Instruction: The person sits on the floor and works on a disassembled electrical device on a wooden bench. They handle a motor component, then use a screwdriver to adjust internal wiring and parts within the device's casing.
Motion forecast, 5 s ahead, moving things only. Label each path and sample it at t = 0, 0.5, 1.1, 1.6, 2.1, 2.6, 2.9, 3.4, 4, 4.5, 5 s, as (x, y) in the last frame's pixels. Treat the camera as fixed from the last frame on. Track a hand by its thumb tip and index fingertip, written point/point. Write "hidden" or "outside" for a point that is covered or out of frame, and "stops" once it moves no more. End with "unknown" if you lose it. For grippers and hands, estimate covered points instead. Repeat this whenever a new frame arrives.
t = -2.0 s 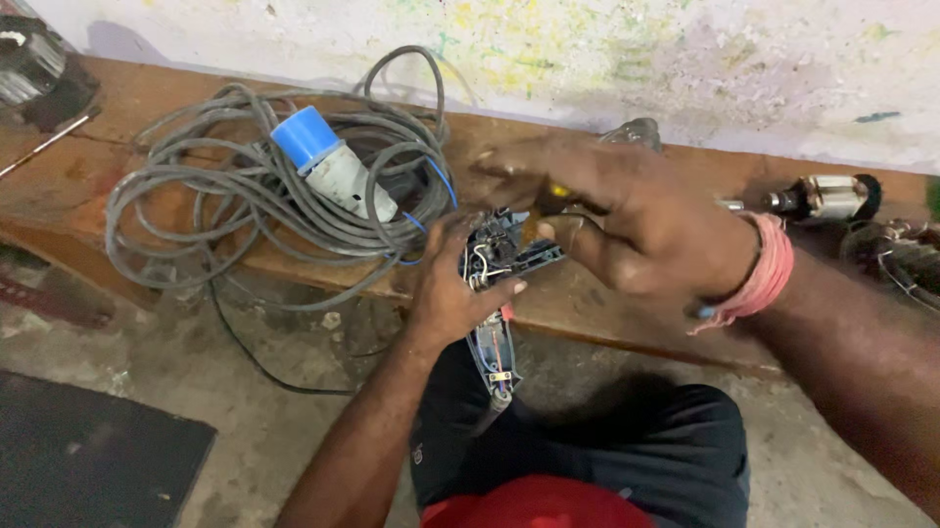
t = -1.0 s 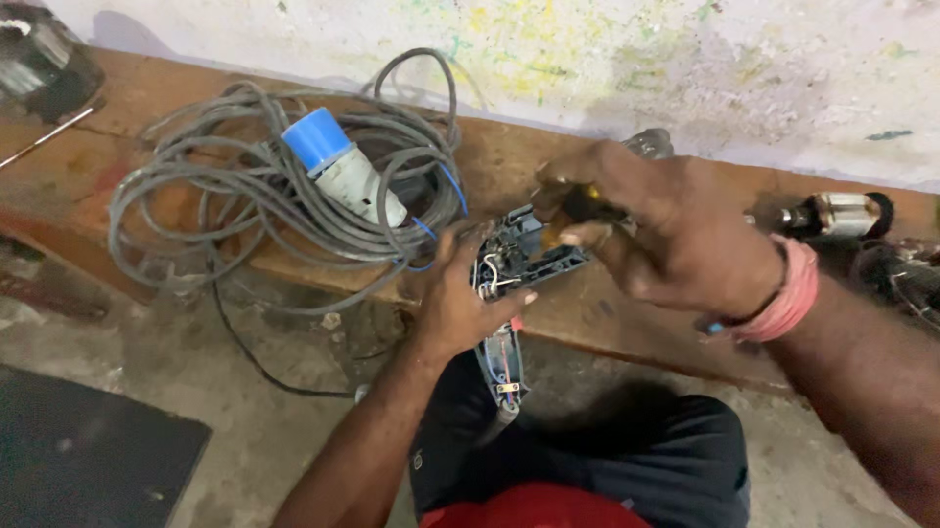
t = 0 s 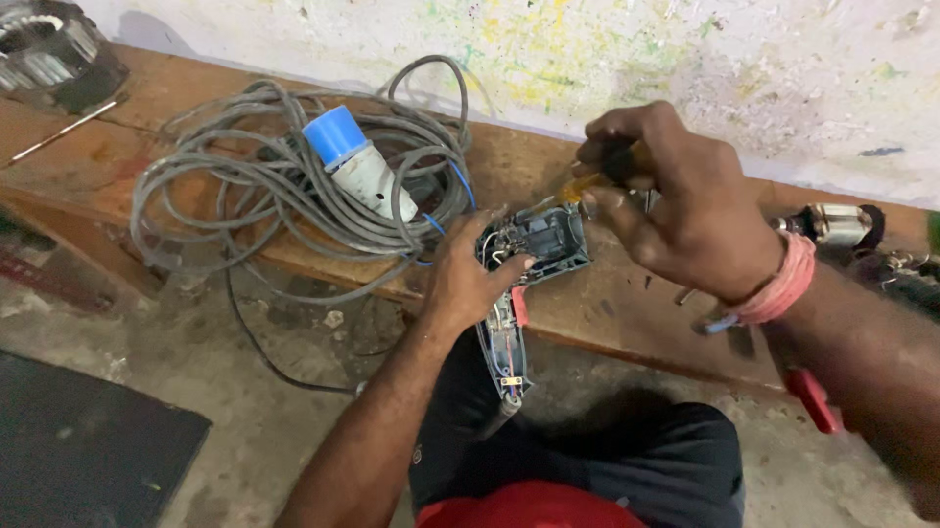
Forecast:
yellow screwdriver: (574, 191) (568, 181) (557, 183) (546, 176) (557, 188) (540, 168) (545, 179) (545, 164) (553, 182) (557, 177) (712, 235)
left hand: (525, 261)/(500, 209) (527, 264)/(509, 212) (530, 265)/(514, 216) (529, 267)/(503, 218) (528, 269)/(505, 227) (525, 268)/(503, 227) (525, 268)/(504, 227) (525, 268)/(502, 227) (523, 269)/(505, 226) (521, 264)/(499, 223) (537, 255)/(520, 219)
right hand: (590, 193)/(605, 131) (585, 172)/(600, 114) (575, 191)/(584, 161) (573, 180)/(548, 154) (598, 187)/(593, 142) (559, 162)/(507, 139) (556, 181)/(551, 151) (568, 148)/(542, 125) (564, 172)/(555, 137) (562, 156)/(590, 137) (689, 280)/(692, 261)

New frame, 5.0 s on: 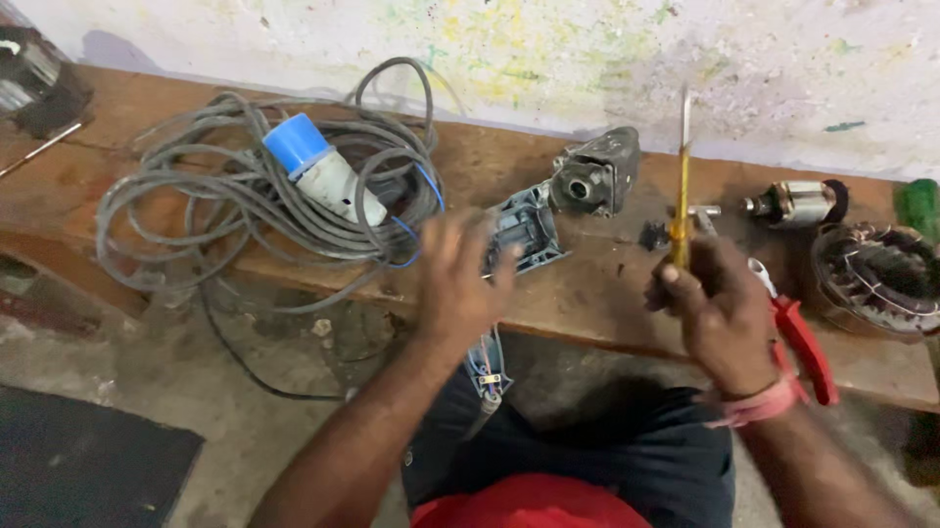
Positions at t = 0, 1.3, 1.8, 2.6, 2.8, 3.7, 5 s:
opened blue-grey drill casing: (502, 257) (483, 281) (483, 281) (479, 256) (474, 259) (460, 266) (452, 260)
yellow screwdriver: (680, 220) (681, 257) (671, 281) (676, 264) stops
left hand: (514, 251)/(494, 216) (615, 281)/(618, 263) (616, 286)/(621, 258) (612, 323)/(613, 317) (528, 315)/(524, 307) (453, 274)/(456, 262) (435, 278)/(442, 263)
right hand: (664, 266)/(667, 247) (665, 293)/(683, 262) (641, 285)/(664, 240) (520, 219)/(509, 187) (516, 228)/(514, 199) (507, 230)/(511, 208) (494, 230)/(500, 207)

